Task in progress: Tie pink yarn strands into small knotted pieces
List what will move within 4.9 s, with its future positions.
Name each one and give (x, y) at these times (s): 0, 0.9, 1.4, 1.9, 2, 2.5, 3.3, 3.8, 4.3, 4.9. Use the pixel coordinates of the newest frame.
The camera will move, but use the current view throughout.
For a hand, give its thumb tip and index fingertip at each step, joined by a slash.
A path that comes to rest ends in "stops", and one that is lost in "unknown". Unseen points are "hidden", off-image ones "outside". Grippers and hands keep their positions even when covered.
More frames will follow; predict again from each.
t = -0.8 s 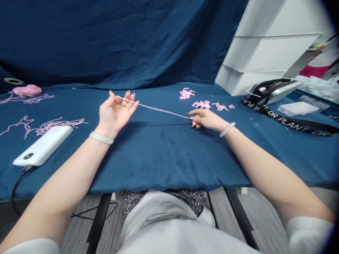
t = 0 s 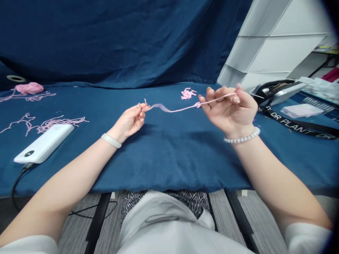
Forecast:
pink yarn strand: (185, 109) (165, 123) (169, 133) (169, 136) (169, 136) (168, 136) (170, 133) (171, 133) (173, 136) (171, 142)
left hand: (141, 105)/(144, 105) (141, 104)/(142, 104) (156, 115)/(156, 113) (162, 121)/(161, 117) (164, 123)/(163, 121) (169, 125)/(164, 128) (173, 130)/(169, 132) (175, 134)/(169, 135) (176, 135)/(174, 137) (176, 138)/(178, 144)
right hand: (228, 87)/(225, 104) (188, 114)/(186, 103) (181, 117)/(184, 121) (178, 123)/(180, 126) (177, 123)/(179, 126) (172, 125)/(174, 129) (171, 127)/(174, 131) (171, 134)/(173, 133) (168, 138)/(171, 138) (166, 138)/(171, 139)

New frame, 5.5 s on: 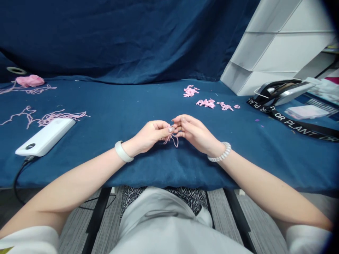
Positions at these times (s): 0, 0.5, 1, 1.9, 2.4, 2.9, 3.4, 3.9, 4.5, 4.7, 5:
pink yarn strand: (173, 140) (172, 149) (173, 146) (171, 141) (170, 142) (169, 143) (174, 141) (166, 134) (161, 123) (161, 124) (160, 127)
left hand: (176, 130)/(169, 135) (181, 147)/(175, 150) (180, 135)/(175, 141) (178, 132)/(173, 136) (178, 130)/(171, 136) (180, 132)/(172, 139) (184, 140)/(180, 142) (173, 126)/(174, 125) (161, 113)/(164, 116) stops
right hand: (179, 121)/(173, 123) (173, 144)/(164, 141) (173, 131)/(172, 135) (180, 121)/(174, 125) (178, 127)/(171, 126) (175, 130)/(175, 131) (174, 129)/(176, 134) (175, 123)/(174, 126) (164, 137)/(161, 141) (164, 138)/(164, 147) (167, 134)/(165, 144)

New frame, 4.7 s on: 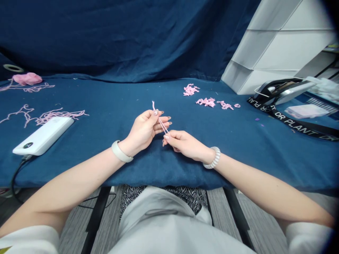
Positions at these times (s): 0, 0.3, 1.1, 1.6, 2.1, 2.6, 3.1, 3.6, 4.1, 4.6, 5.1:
pink yarn strand: (161, 123) (160, 126) (162, 133) (168, 136) (170, 138) (171, 141) (173, 137) (174, 134) stops
left hand: (160, 111)/(161, 115) (160, 112)/(162, 114) (165, 116)/(166, 118) (172, 124)/(172, 126) (176, 132)/(175, 137) (178, 137)/(177, 144) (179, 138)/(179, 146) (179, 136)/(181, 140) stops
right hand: (164, 137)/(164, 146) (167, 133)/(165, 143) (174, 125)/(174, 131) (177, 123)/(184, 135) (177, 126)/(179, 132) (175, 128)/(178, 133) (175, 129)/(179, 134) (178, 123)/(181, 129) (175, 126)/(175, 132) (173, 128)/(177, 133) (176, 129)/(177, 130)

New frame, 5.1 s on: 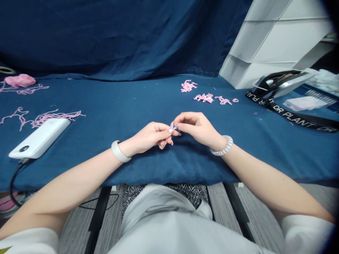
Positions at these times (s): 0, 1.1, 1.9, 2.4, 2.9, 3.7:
left hand: (177, 131)/(179, 135) (177, 130)/(178, 134) (177, 129)/(178, 134) (178, 133)/(178, 138) (178, 134)/(176, 139) (175, 138)/(178, 140)
right hand: (174, 126)/(174, 127) (175, 123)/(174, 125) (174, 121)/(175, 126) (172, 123)/(174, 128) (170, 132)/(163, 126) (173, 131)/(176, 131)

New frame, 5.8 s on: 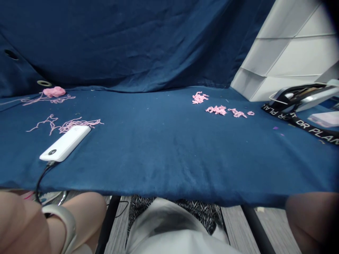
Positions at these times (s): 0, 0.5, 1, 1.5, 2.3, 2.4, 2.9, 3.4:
pink yarn strand: hidden hidden (218, 132) (195, 134) (189, 135) (190, 134) (191, 131) (195, 134)

